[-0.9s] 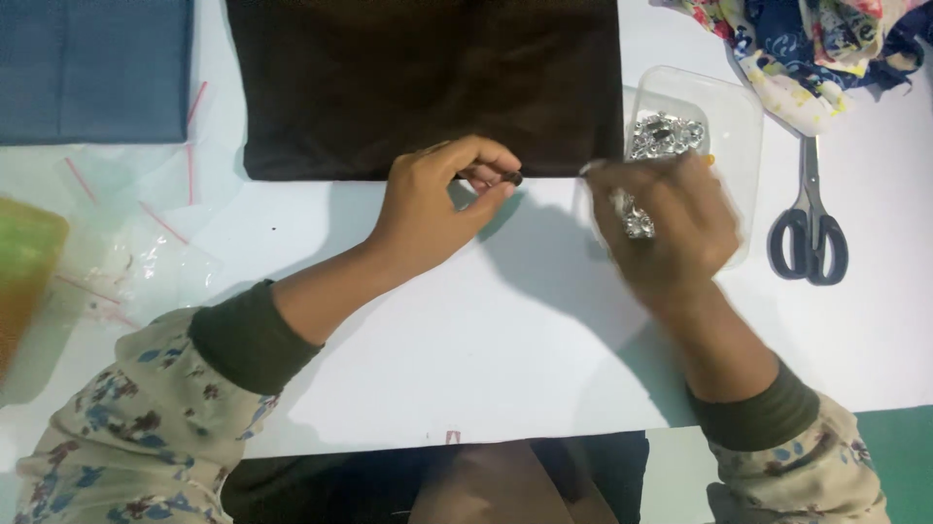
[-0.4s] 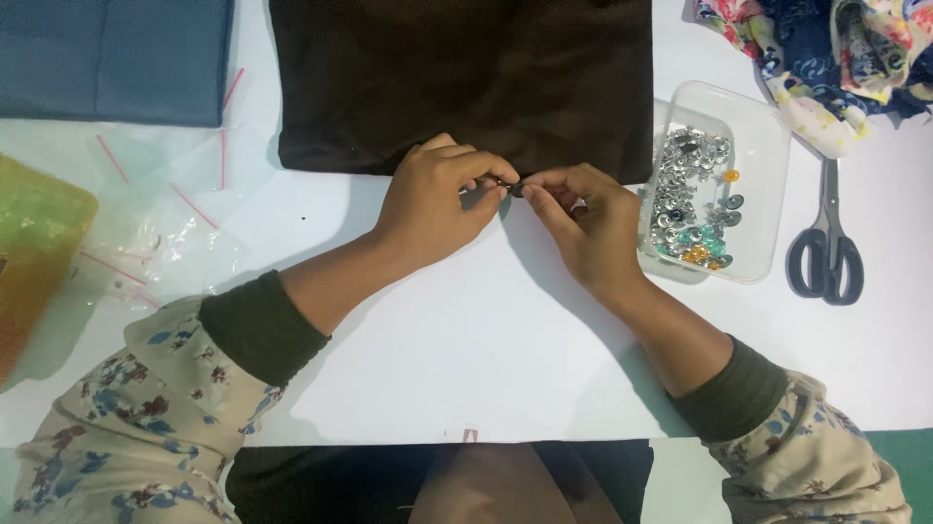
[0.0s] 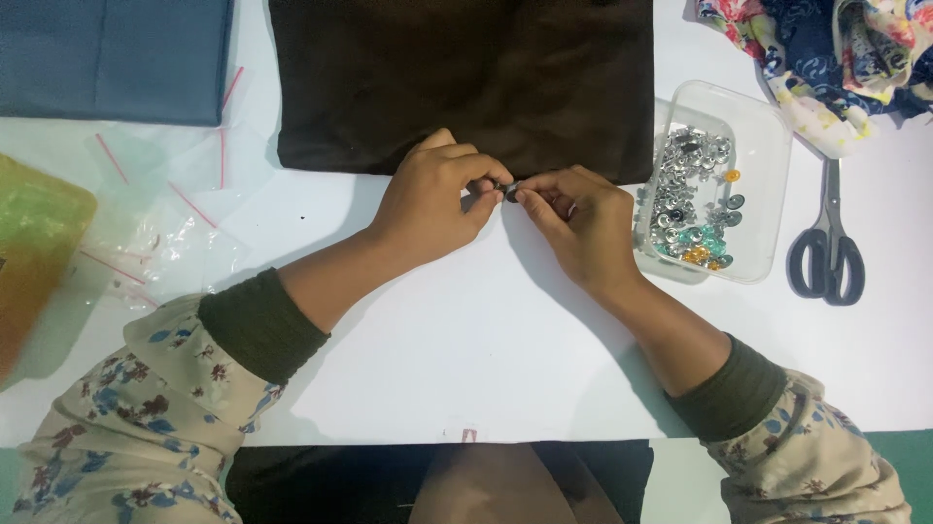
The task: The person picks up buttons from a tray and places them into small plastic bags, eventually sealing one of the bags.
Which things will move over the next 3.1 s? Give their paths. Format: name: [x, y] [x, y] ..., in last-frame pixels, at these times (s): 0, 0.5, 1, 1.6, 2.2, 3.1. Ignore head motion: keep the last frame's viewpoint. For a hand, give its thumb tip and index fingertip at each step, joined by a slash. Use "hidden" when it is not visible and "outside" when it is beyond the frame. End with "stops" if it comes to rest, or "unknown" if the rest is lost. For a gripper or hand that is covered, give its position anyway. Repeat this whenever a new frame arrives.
small silver button: hidden hidden hidden hidden [700, 143] [701, 106]
left hand: [496, 195]/[505, 187] [496, 177]/[517, 165] [655, 169]/[667, 160] [675, 128]/[680, 146] [672, 132]/[702, 136] [700, 115]/[699, 98]
right hand: [520, 190]/[525, 188] [530, 203]/[523, 191] [755, 122]/[745, 108] [716, 157]/[704, 150] [711, 158]/[700, 152] [692, 106]/[710, 101]

